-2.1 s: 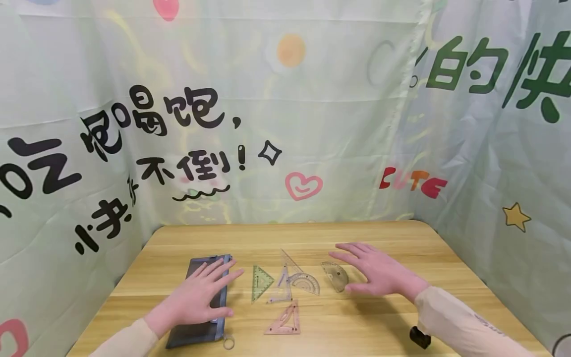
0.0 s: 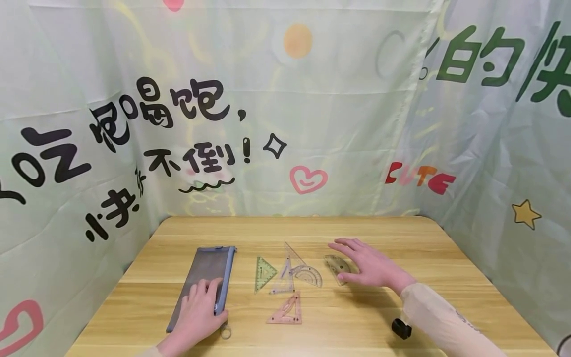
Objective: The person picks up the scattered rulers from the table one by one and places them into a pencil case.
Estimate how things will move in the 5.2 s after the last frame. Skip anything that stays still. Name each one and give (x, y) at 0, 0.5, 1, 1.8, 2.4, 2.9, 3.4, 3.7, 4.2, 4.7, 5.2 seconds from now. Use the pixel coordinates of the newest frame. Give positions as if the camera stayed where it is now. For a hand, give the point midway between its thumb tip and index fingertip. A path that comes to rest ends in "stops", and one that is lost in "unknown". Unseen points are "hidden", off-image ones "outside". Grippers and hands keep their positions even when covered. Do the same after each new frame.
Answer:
left hand: (229, 298) (220, 301) (216, 307) (208, 297) (208, 297) (208, 299) (206, 297) (207, 294) (208, 287) stops

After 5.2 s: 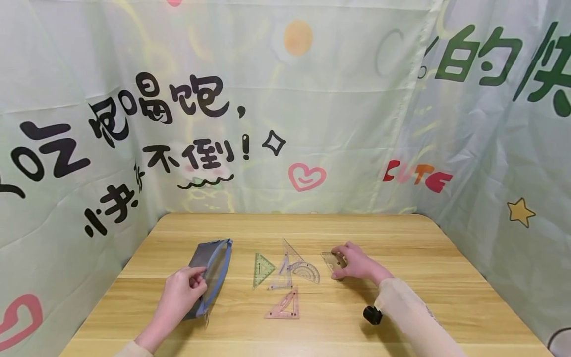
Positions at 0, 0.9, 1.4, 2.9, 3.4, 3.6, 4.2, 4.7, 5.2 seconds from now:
blue mesh pencil case: (204, 277) (206, 281) (201, 281) (209, 284) (210, 285) (213, 284) stops
yellowish transparent protractor: (335, 263) (334, 263) (334, 262) (324, 255) (312, 252) (305, 252) (288, 251) (273, 254) (259, 257)
left hand: (207, 279) (206, 283) (201, 283) (213, 280) (216, 281) stops
right hand: (337, 266) (337, 266) (338, 264) (336, 251) (324, 249) (317, 249) (300, 248) (286, 250) (270, 252)

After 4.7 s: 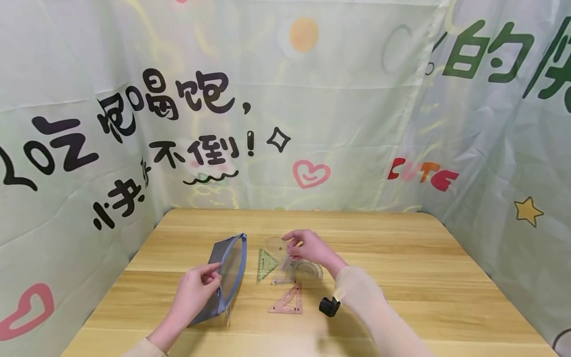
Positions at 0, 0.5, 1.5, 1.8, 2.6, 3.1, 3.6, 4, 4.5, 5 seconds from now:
yellowish transparent protractor: (277, 250) (263, 252) (246, 258) (241, 260) (238, 264) hidden hidden hidden hidden hidden
right hand: (290, 247) (274, 248) (257, 251) (254, 252) (252, 254) (255, 251) (260, 250) (265, 248) (278, 247) (288, 245)

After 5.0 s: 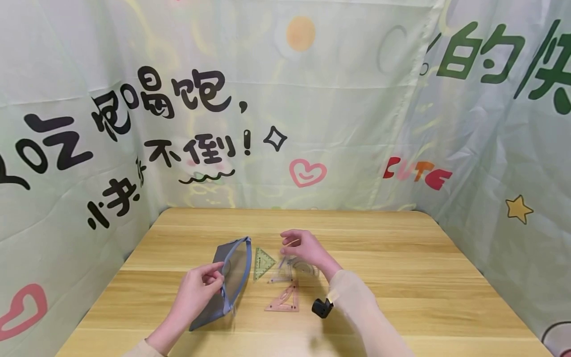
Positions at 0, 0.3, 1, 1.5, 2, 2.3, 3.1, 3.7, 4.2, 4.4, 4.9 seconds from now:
right hand: (285, 244) (292, 244) (300, 246) (305, 250) (307, 255) (307, 258) (308, 263) stops

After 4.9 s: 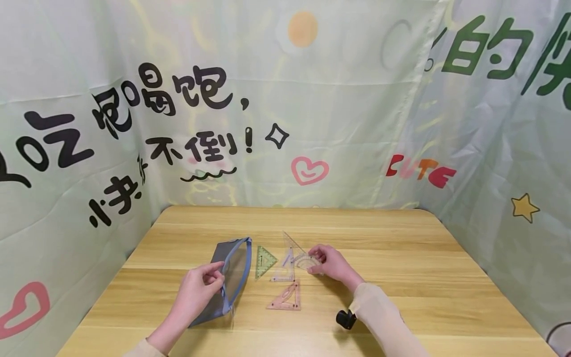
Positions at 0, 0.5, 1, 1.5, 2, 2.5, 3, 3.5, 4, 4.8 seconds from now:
clear protractor: (308, 264) (308, 263) (309, 264) (313, 262) (315, 262) (312, 259) (305, 255) (300, 252) (295, 250) (286, 248)
right hand: (313, 264) (314, 265) (316, 263) (322, 260) (325, 259) (323, 254) (319, 252) (315, 248) (308, 246) (297, 245)

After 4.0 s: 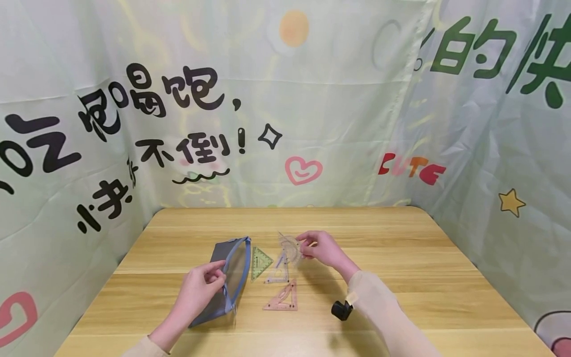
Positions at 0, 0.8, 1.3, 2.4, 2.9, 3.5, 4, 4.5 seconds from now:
clear protractor: (290, 250) (281, 248) (273, 249) (254, 254) (244, 258) (238, 261) (237, 262) hidden
right hand: (303, 246) (293, 245) (284, 245) (265, 249) (257, 253) (251, 255) (251, 255) (255, 252)

